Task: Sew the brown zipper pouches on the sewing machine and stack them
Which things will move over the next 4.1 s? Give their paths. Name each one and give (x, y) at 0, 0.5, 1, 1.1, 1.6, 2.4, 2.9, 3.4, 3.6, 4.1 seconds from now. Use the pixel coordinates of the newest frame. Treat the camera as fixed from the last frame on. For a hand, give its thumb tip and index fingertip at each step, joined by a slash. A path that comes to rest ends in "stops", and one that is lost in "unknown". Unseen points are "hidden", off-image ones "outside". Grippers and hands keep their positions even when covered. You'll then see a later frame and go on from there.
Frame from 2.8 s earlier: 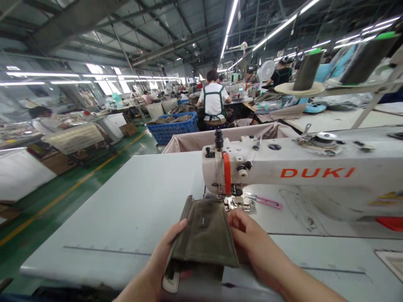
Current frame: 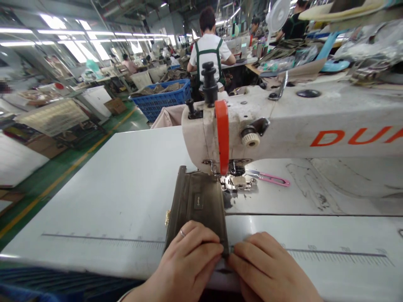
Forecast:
brown zipper pouch: (197, 211) (197, 211) (197, 193) (198, 190) (194, 176) (187, 160) (186, 158) (193, 211) stops
left hand: (215, 253)/(227, 253) (220, 252)/(232, 255) (218, 224)/(227, 229) (217, 220)/(226, 224) (215, 198)/(221, 201) (213, 181)/(220, 183) (209, 189)/(210, 182) (213, 230)/(213, 210) (217, 238)/(215, 203) (217, 243)/(223, 208)

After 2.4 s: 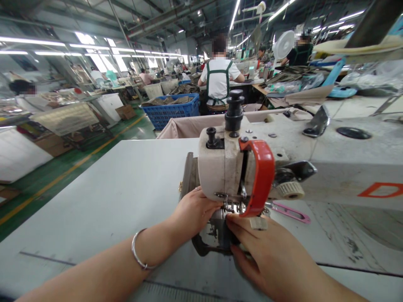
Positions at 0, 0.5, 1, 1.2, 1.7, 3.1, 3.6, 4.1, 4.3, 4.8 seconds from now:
brown zipper pouch: (193, 179) (191, 176) (195, 242) (196, 243) (196, 244) (192, 208) (194, 203) (191, 202) (191, 199) (191, 193)
left hand: (219, 205)/(227, 208) (214, 214)/(216, 206) (218, 273)/(219, 244) (222, 284)/(222, 235) (222, 290)/(231, 243) (218, 230)/(224, 216) (224, 232)/(229, 226) (224, 228)/(227, 226) (226, 223)/(228, 225) (224, 211)/(225, 216)
right hand: (240, 243)/(226, 227) (239, 244)/(226, 230) (243, 254)/(223, 241) (241, 254)/(228, 245) (243, 263)/(231, 247) (251, 235)/(237, 228) (244, 231)/(247, 233) (240, 229)/(230, 227) (240, 227)/(230, 227) (244, 220)/(232, 216)

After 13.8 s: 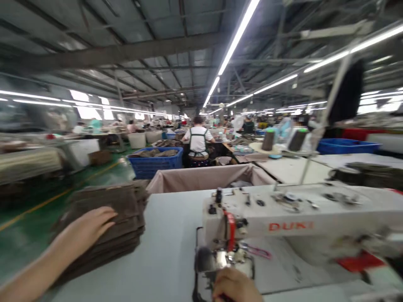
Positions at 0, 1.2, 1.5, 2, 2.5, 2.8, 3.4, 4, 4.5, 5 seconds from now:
brown zipper pouch: hidden (163, 273) (173, 300) outside outside outside outside outside (186, 282) (188, 284)

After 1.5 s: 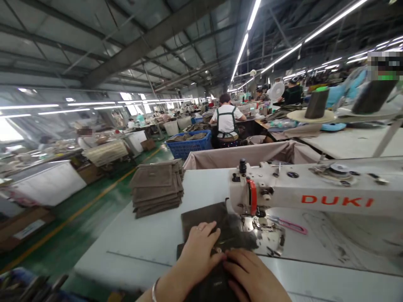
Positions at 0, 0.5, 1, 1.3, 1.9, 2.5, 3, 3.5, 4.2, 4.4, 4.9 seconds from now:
brown zipper pouch: (207, 243) (228, 278) (235, 284) (236, 287) (236, 285) (200, 249) (217, 235) (217, 236) (218, 234) stops
left hand: (224, 256)/(222, 232) (224, 262)/(228, 251) (228, 267)/(226, 259) (228, 267)/(224, 263) (226, 263)/(223, 257) (220, 227)/(222, 223) (237, 225)/(242, 223) (239, 233)/(247, 228) (243, 248)/(246, 229) (240, 264)/(247, 240) (235, 240)/(247, 231)
right hand: (238, 280)/(224, 265) (247, 274)/(245, 274) (253, 276)/(256, 281) (257, 279)/(263, 290) (254, 271)/(263, 281) (229, 264)/(221, 260) (252, 251)/(241, 243) (254, 258)/(242, 249) (263, 255)/(246, 246) (284, 253)/(261, 239) (259, 258)/(252, 259)

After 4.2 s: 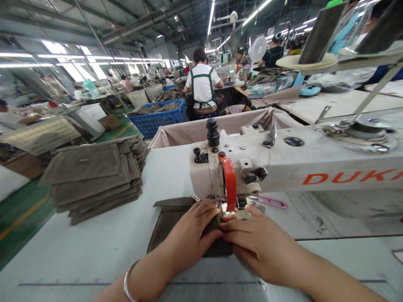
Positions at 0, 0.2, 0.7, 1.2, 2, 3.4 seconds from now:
brown zipper pouch: (188, 228) (190, 226) (189, 227) (187, 216) (192, 216) (189, 214)
left hand: (218, 237)/(222, 214) (215, 258)/(223, 228) (208, 234)/(223, 220) (216, 234)/(228, 223) (217, 237)/(226, 231) (222, 241)/(228, 243)
right hand: (241, 245)/(221, 239) (265, 236)/(239, 227) (237, 250)/(229, 252) (233, 255)/(222, 254) (240, 245)/(228, 244) (242, 249)/(225, 247)

